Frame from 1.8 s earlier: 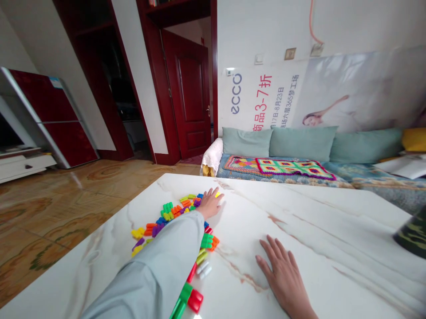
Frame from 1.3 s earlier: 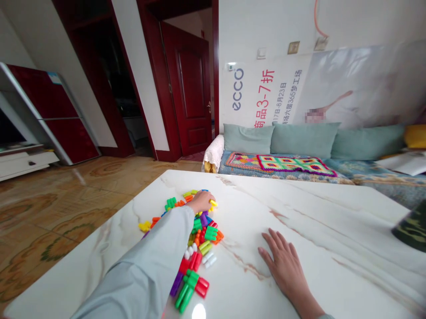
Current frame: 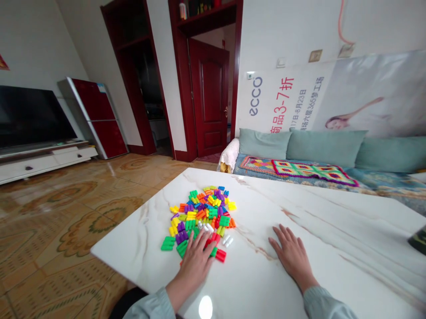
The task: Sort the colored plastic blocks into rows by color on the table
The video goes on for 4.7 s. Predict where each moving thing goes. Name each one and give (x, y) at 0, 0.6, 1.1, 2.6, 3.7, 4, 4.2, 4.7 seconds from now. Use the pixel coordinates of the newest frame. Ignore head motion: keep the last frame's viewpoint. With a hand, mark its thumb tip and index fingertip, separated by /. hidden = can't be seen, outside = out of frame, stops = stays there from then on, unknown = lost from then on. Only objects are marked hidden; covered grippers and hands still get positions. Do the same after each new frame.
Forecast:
pile of colored plastic blocks: (202, 220) (199, 222) (204, 225) (227, 228) (232, 231) (235, 230) (238, 232) (236, 234)
left hand: (212, 261)/(221, 242) (177, 204)/(178, 200) (191, 209)/(193, 205) (201, 187)/(198, 185) (229, 197)/(231, 199) (230, 188)/(226, 183) (238, 193)/(236, 190) (245, 198)/(244, 199)
right hand: (271, 240)/(274, 228) (236, 212)/(239, 207) (224, 212)/(224, 206) (253, 218)/(252, 216) (267, 218)/(265, 217) stops

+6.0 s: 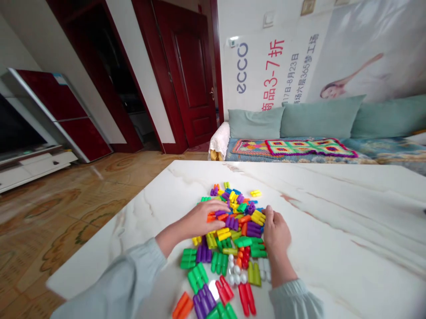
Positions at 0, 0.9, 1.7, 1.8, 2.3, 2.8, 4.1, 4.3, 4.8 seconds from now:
pile of colored plastic blocks: (228, 239) (228, 242) (225, 244) (225, 243) (226, 241) (228, 233) (226, 234) (228, 233) (229, 227)
left hand: (226, 226)/(232, 213) outside/(206, 247) (216, 292)/(203, 247) (214, 289)/(204, 247) (217, 311)/(215, 248) (239, 311)/(239, 274) (219, 251)/(218, 224) (215, 269)/(212, 239) (228, 300)/(226, 272)
right hand: (270, 207)/(263, 214) outside/(256, 281) (248, 308)/(273, 278) (249, 308)/(272, 278) (273, 316)/(266, 266) (262, 305)/(247, 257) (249, 232)/(247, 212) (268, 244)/(270, 232) (261, 283)/(260, 253)

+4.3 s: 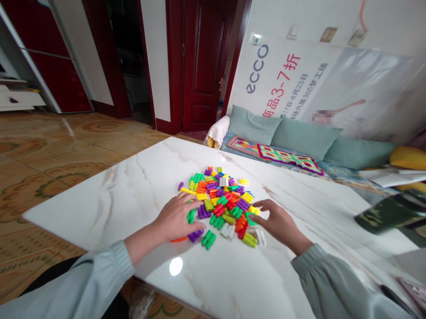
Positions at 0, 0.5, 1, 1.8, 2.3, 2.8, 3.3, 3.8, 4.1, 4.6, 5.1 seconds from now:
pile of colored plastic blocks: (220, 202) (221, 199) (221, 199) (215, 197) (218, 197) (214, 204) (215, 201) (215, 199) (212, 195) (212, 196) (217, 199)
white plastic block: (228, 230) (228, 230) (229, 233) (208, 242) stops
left hand: (204, 226)/(204, 205) (209, 250)/(211, 232) (208, 244)/(210, 238) (210, 203)/(214, 184) (203, 201)/(195, 181) (211, 219)/(213, 198) (208, 254)/(214, 225) (204, 233)/(212, 234) (211, 219)/(218, 213) (216, 268)/(226, 223) (216, 262)/(226, 223)
right hand: (251, 215)/(253, 208) (238, 242)/(240, 222) (237, 248)/(236, 238) (232, 193)/(235, 185) (247, 199)/(249, 193) (235, 200)/(230, 189) (235, 256)/(234, 224) (235, 244)/(228, 223) (228, 227)/(225, 212) (238, 181)/(240, 178) (222, 169)/(224, 168)

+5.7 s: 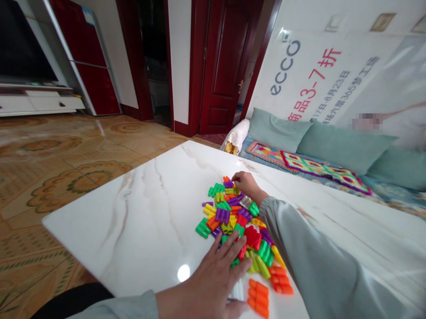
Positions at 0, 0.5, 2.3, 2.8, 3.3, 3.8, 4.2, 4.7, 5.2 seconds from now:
pile of colored plastic blocks: (238, 222) (237, 235) (302, 290) stops
red plastic block: hidden hidden (224, 227) (228, 259) (218, 239) hidden hidden hidden hidden
red plastic block: hidden hidden (279, 259) (256, 265) (290, 252) hidden hidden hidden hidden
left hand: (241, 310)/(254, 262) (247, 303)/(252, 259) (233, 231)/(227, 220) (256, 276)/(247, 265) (237, 247)/(223, 253) (236, 240)/(234, 207) (221, 224)/(226, 215) (202, 230)/(213, 232) (227, 257)/(237, 252)
right hand: (237, 183)/(231, 182) (272, 217)/(267, 212) (273, 261)/(267, 255) (257, 271)/(251, 255) (288, 251)/(285, 242) (271, 253)/(278, 232) (273, 254)/(269, 244) (275, 254)/(270, 248) (275, 255)/(269, 248)

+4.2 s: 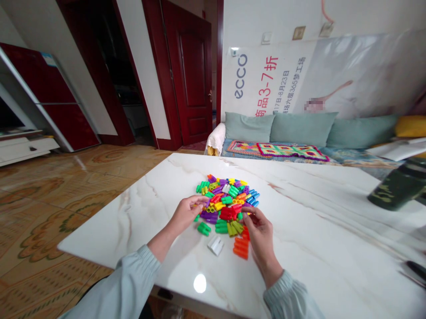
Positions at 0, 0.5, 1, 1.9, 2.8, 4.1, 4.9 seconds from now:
left hand: (206, 206)/(209, 200) (194, 217)/(203, 216) (217, 230)/(224, 225) (218, 214)/(221, 212) (220, 236)/(224, 223) (214, 214)/(214, 194) (207, 236)/(217, 240)
right hand: (244, 214)/(242, 210) (245, 214)/(243, 212) (246, 215)/(243, 213) (242, 215)/(241, 214) (242, 213)/(243, 211) (237, 216)/(239, 204) (247, 216)/(253, 210)

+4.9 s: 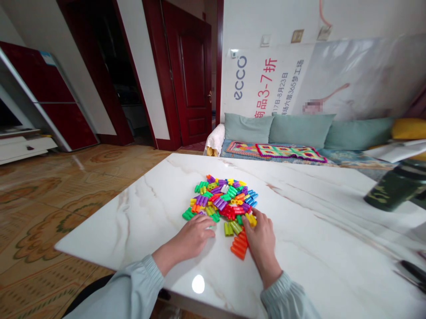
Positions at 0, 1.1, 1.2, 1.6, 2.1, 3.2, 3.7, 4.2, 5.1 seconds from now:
orange plastic block: (238, 250) (224, 236) (223, 238) (222, 242) (218, 238) (222, 215) (264, 207) (262, 198) (258, 188)
orange plastic block: (243, 238) (243, 238) (243, 238) (243, 238) (243, 238) (243, 238) (241, 242) (221, 231) (219, 230)
left hand: (205, 236)/(216, 240) (217, 241)/(215, 243) (213, 236)/(210, 240) (224, 249)/(219, 237) (217, 242)/(218, 237) (219, 217)/(219, 216) (239, 262)/(247, 249) (226, 243)/(226, 242) (226, 244)/(232, 231)
right hand: (246, 216)/(251, 210) (244, 213)/(244, 225) (245, 212)/(243, 225) (236, 216)/(234, 215) (223, 242)/(222, 227) (227, 223)/(225, 217) (265, 208)/(261, 211) unknown

